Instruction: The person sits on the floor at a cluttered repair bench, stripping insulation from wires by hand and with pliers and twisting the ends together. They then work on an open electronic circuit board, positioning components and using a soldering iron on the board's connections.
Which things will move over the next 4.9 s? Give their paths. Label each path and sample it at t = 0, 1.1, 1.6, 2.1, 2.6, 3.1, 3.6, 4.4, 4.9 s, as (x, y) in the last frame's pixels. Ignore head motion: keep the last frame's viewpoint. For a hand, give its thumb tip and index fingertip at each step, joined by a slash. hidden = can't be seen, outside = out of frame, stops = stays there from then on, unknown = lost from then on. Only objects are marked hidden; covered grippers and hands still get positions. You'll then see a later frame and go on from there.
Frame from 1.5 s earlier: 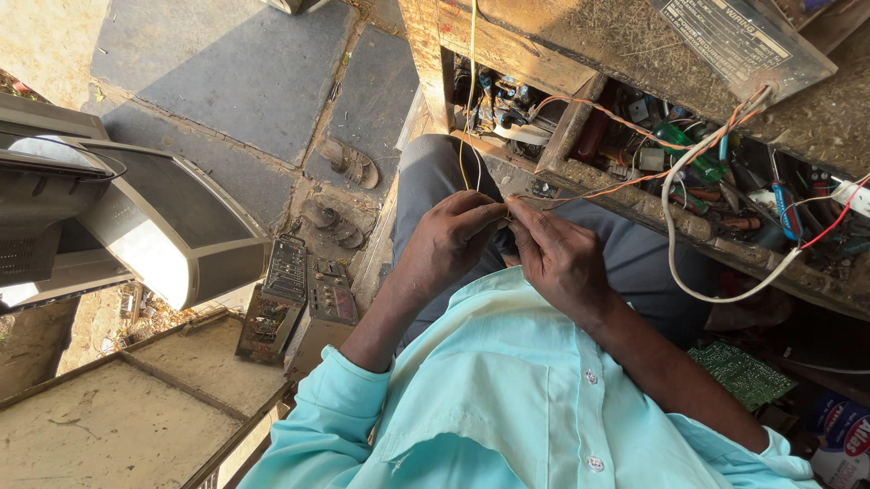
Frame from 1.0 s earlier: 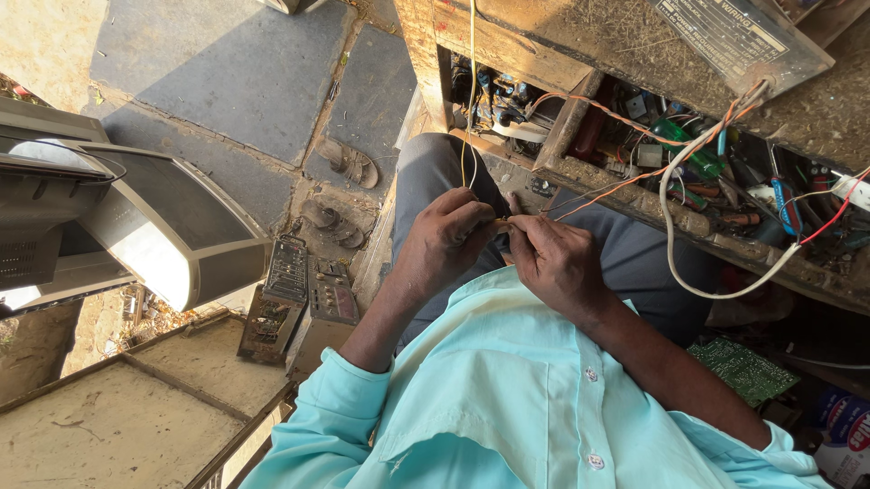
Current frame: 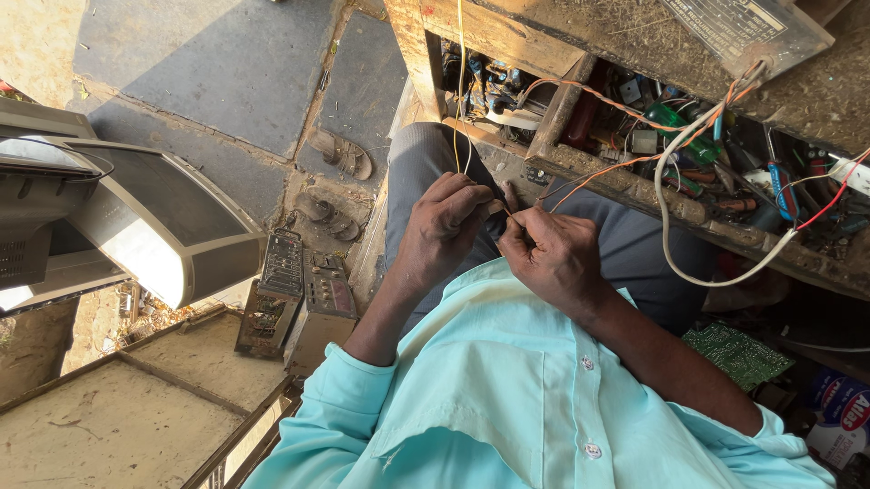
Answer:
yellow and white wire pair: (459, 102) (396, 69) (422, 61) (434, 50) (468, 31) (445, 29) outside (468, 22) (446, 33)
twisted orange and white wire: (612, 103) (612, 103) (612, 103) (673, 139) (673, 150) (666, 161) (675, 142) (678, 156) (671, 156)
twisted orange and white wire: (612, 168) (628, 185) (639, 176) (590, 210) stops
left hand: (489, 213)/(492, 197) (444, 159)/(446, 156) (474, 178)/(469, 156) (479, 182)/(476, 164) (513, 152)/(524, 150) (498, 135)/(504, 137) (480, 99)/(475, 81) (523, 144)/(524, 148) (508, 149)/(502, 119)
right hand: (509, 225)/(520, 230) (529, 211)/(537, 214) (546, 191)/(560, 168) (546, 99)/(536, 78) (558, 145)/(552, 128) (540, 167)/(525, 147) (568, 140)/(570, 125) (560, 159)/(564, 140) (553, 163)/(558, 155)

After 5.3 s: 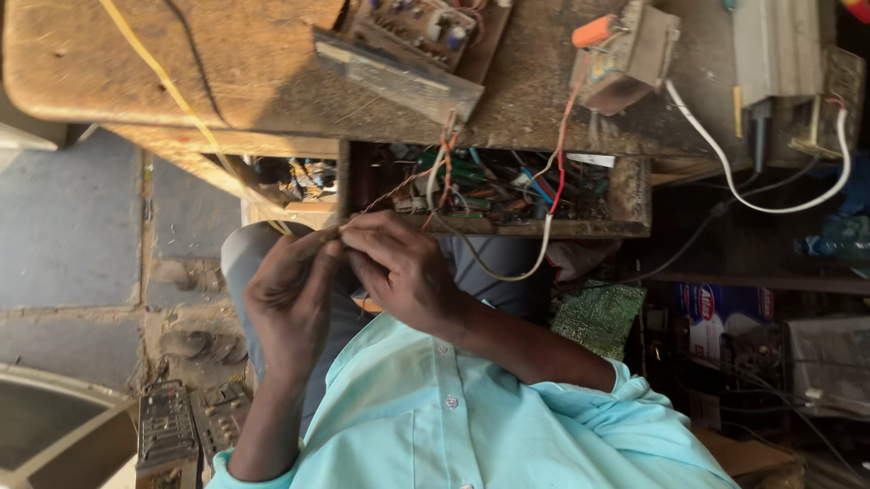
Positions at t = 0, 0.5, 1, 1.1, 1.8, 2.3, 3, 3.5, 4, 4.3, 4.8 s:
blue-handled pliers: (534, 182) (534, 182) (587, 193) (611, 206) (667, 277) (375, 376) (436, 255) (431, 257) (432, 249) stops
yellow and white wire pair: (217, 149) (189, 143) (207, 150) (208, 151) (216, 149) (226, 141) (238, 144) (235, 148) stops
twisted orange and white wire: (397, 187) (383, 186) (393, 198) (393, 202) (397, 197) (410, 204) (428, 203) (426, 206) (427, 204) stops
left hand: (334, 248)/(332, 231) (317, 231)/(318, 220) (319, 235)/(320, 214) (320, 234)/(320, 212) (330, 236)/(325, 210) (352, 234)/(350, 214) (390, 242)/(392, 225) (395, 247)/(393, 231) (417, 258)/(388, 225) (421, 254)/(388, 223) (419, 249)/(384, 237)
right hand: (351, 254)/(348, 235) (574, 182)/(583, 165) (583, 199)/(579, 172) (585, 219)/(592, 198) (655, 293)/(644, 284) (386, 387)/(388, 362) (435, 262)/(442, 212) (430, 258)/(433, 228) (438, 258)/(441, 236) (434, 256)/(437, 232) (428, 247)/(442, 231)

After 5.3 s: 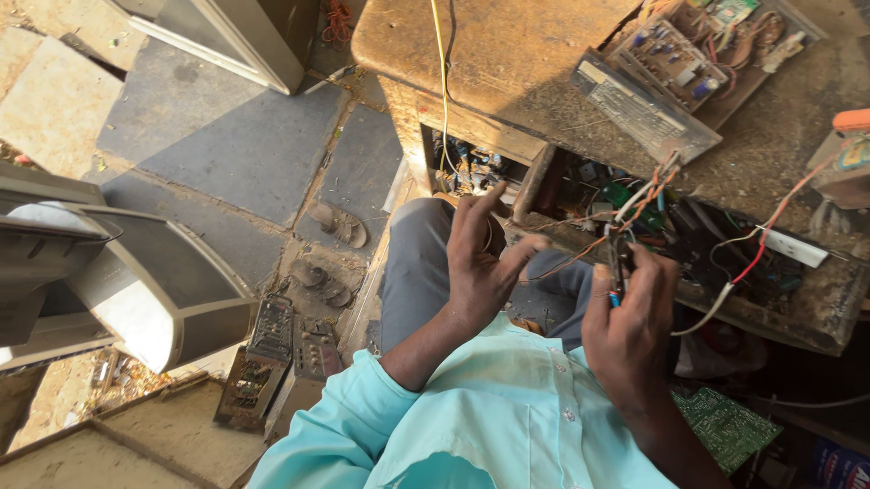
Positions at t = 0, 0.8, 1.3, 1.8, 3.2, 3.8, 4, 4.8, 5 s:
blue-handled pliers: (617, 269) (598, 283) (588, 279) (574, 282) (602, 260) (603, 264) (601, 262) (617, 265) (666, 254)
yellow and white wire pair: (444, 122) (453, 125) (424, 123) (443, 117) (472, 119) stops
twisted orange and white wire: (585, 219) (586, 212) (586, 213) (585, 225) (609, 220) (606, 221) (604, 219) (606, 217) (596, 213)
left hand: (539, 240)/(503, 188) (507, 187)/(506, 198) (496, 186)/(487, 173) (504, 202)/(496, 176) (551, 242)/(559, 226) (554, 241)/(557, 227) (554, 240)/(556, 230) (576, 264)/(548, 236) (571, 245)/(532, 240)
right hand: (599, 267)/(627, 243) (601, 274)/(625, 251) (588, 275)/(614, 249) (568, 275)/(590, 243) (576, 270)/(604, 229) (588, 275)/(600, 251) (587, 278)/(598, 254) (582, 266)/(603, 251) (614, 250)/(634, 245)

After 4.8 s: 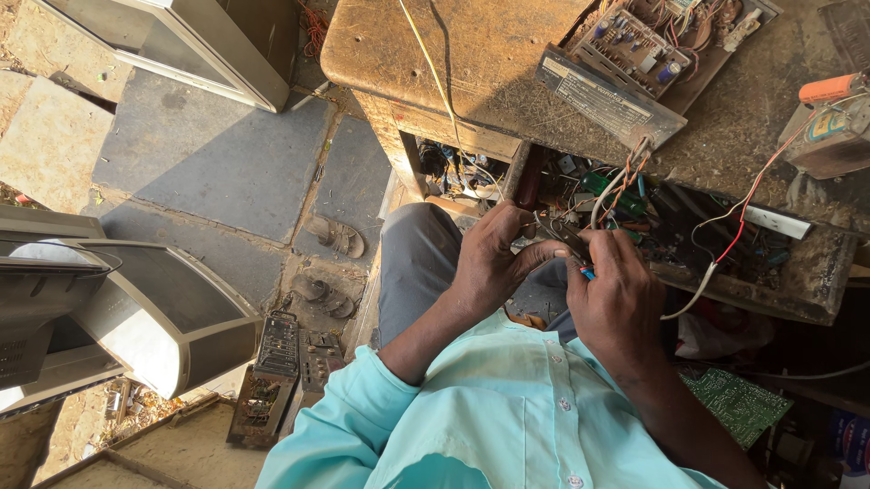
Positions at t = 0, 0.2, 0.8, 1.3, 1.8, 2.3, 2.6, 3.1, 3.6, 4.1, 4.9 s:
blue-handled pliers: (579, 254) (618, 240) (830, 309) (781, 247) (715, 265) stops
yellow and white wire pair: (453, 125) (448, 122) (415, 126) (406, 123) (427, 135) (422, 141) (418, 138) (417, 138) (423, 139) (430, 145) (431, 152)
twisted orange and white wire: (585, 206) (576, 203) (542, 209) (535, 213) (558, 206) (556, 210) (556, 213) (568, 218) (569, 220) (569, 218) (562, 209)
left hand: (559, 254)/(530, 230) (554, 236)/(515, 235) (466, 218)/(472, 210) (465, 223)/(471, 218) (477, 218)/(480, 213) (473, 233)/(477, 228) (473, 236)/(475, 235) (476, 238)/(472, 213) (486, 241)/(495, 216) (496, 248)/(503, 233) (498, 279)/(511, 244)
right hand: (565, 256)/(585, 239) (594, 237)/(613, 232) (798, 303)/(828, 283) (757, 270)/(783, 239) (718, 289)/(719, 283) (493, 252)/(486, 231) (498, 255)/(489, 236) (506, 250)/(504, 235) (507, 256)/(508, 243) (506, 256)/(507, 241) (520, 260)/(525, 252)

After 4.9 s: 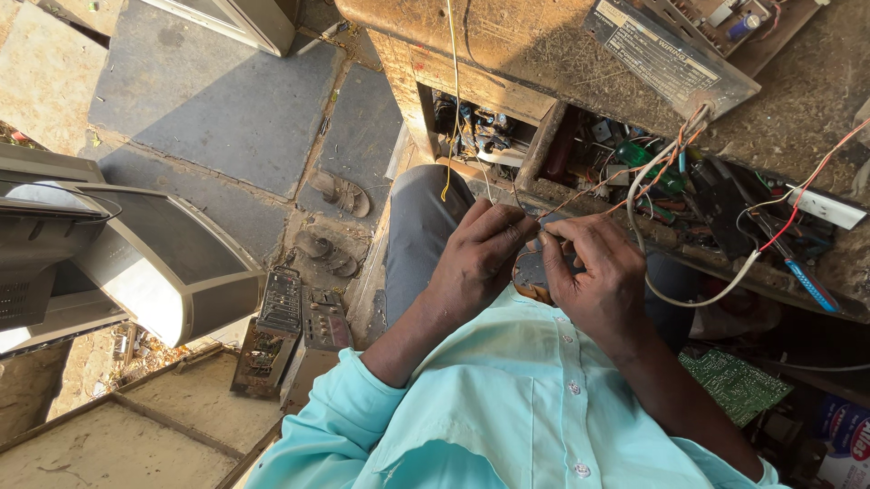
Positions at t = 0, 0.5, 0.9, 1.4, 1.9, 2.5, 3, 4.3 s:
yellow and white wire pair: (457, 111) (454, 117) (473, 119) (467, 118) (468, 112) (480, 118) (479, 113) (495, 105)
twisted orange and white wire: (598, 185) (593, 182) (595, 186) (596, 186) (591, 188) (593, 206) (596, 202) (610, 200)
left hand: (520, 256)/(538, 219) (515, 261)/(536, 223) (521, 269)/(546, 233) (518, 270)/(543, 232) (517, 269)/(539, 231) (445, 194)/(447, 180) (458, 176)/(462, 172) (479, 214)/(484, 202)
right hand: (546, 237)/(553, 229) (552, 247)/(559, 231) (550, 249)/(550, 246) (550, 251)/(558, 242) (549, 255)/(553, 241) (535, 249)/(539, 247) (520, 257)/(524, 247) (535, 228)/(539, 211)

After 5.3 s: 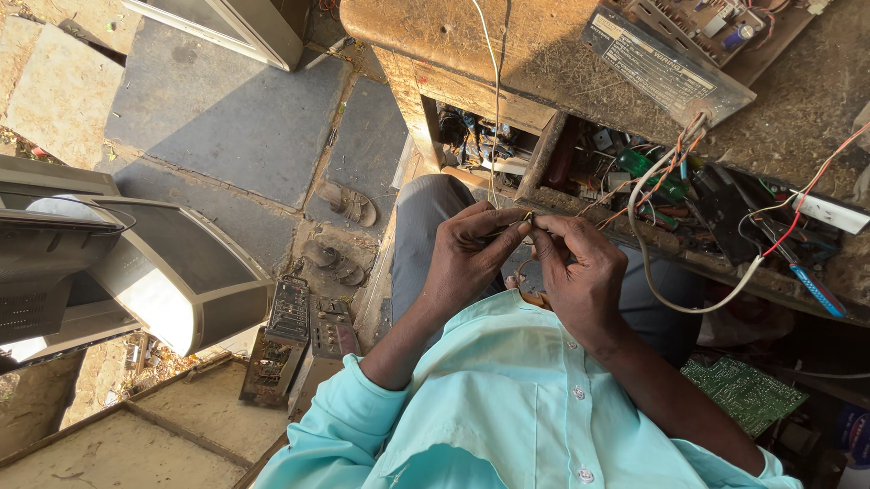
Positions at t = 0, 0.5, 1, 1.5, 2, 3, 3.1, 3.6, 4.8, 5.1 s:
yellow and white wire pair: (496, 115) (497, 116) (494, 117) (490, 115) (486, 118) (481, 115) (474, 113) (474, 103) (459, 94) (459, 94)
twisted orange and white wire: (609, 194) (607, 191) (604, 192) (601, 189) (601, 190) (602, 193) (594, 197) (583, 213) stops
left hand: (523, 231)/(527, 212) (526, 238)/(525, 223) (533, 259)/(540, 231) (532, 257)/(540, 228) (531, 257)/(541, 230) (531, 260)/(543, 232) (528, 259)/(539, 233) (509, 233)/(499, 199) outside outside
right hand: (534, 234)/(536, 219) (538, 238)/(544, 213) (548, 235)/(549, 243) (559, 244)/(553, 229) (557, 249)/(559, 234) (547, 247)/(549, 238) (545, 250)/(541, 250) (684, 272)/(693, 266) (782, 243)/(794, 226) (777, 219)/(794, 203)

